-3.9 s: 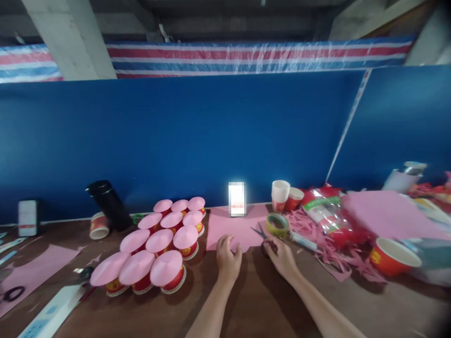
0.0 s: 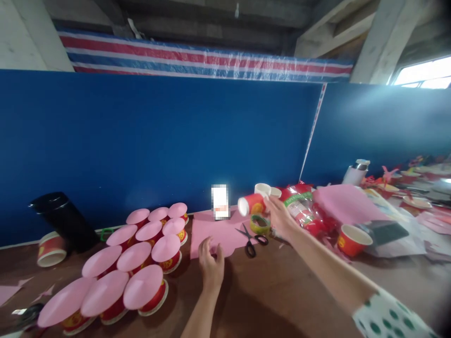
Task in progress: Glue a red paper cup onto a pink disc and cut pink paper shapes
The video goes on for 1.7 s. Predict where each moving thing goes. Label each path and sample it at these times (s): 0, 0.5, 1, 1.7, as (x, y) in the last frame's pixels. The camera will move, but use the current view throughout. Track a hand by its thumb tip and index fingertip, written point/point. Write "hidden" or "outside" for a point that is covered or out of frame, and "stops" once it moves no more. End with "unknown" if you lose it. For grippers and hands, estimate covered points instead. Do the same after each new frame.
red paper cup: (252, 205) (274, 269) (270, 318) hidden
left hand: (219, 245)/(214, 237) (257, 280)/(251, 245) outside/(262, 288) unknown
right hand: (264, 197)/(258, 201) (281, 262)/(281, 266) (280, 304)/(270, 304) (286, 246)/(282, 236)

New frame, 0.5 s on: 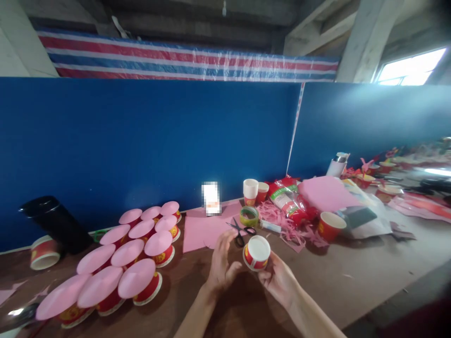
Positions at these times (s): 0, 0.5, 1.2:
red paper cup: (256, 253) (251, 294) hidden
left hand: (239, 263)/(235, 234) (259, 310)/(244, 269) unknown
right hand: (263, 247)/(263, 251) (259, 281)/(251, 283) (270, 234)/(267, 226)

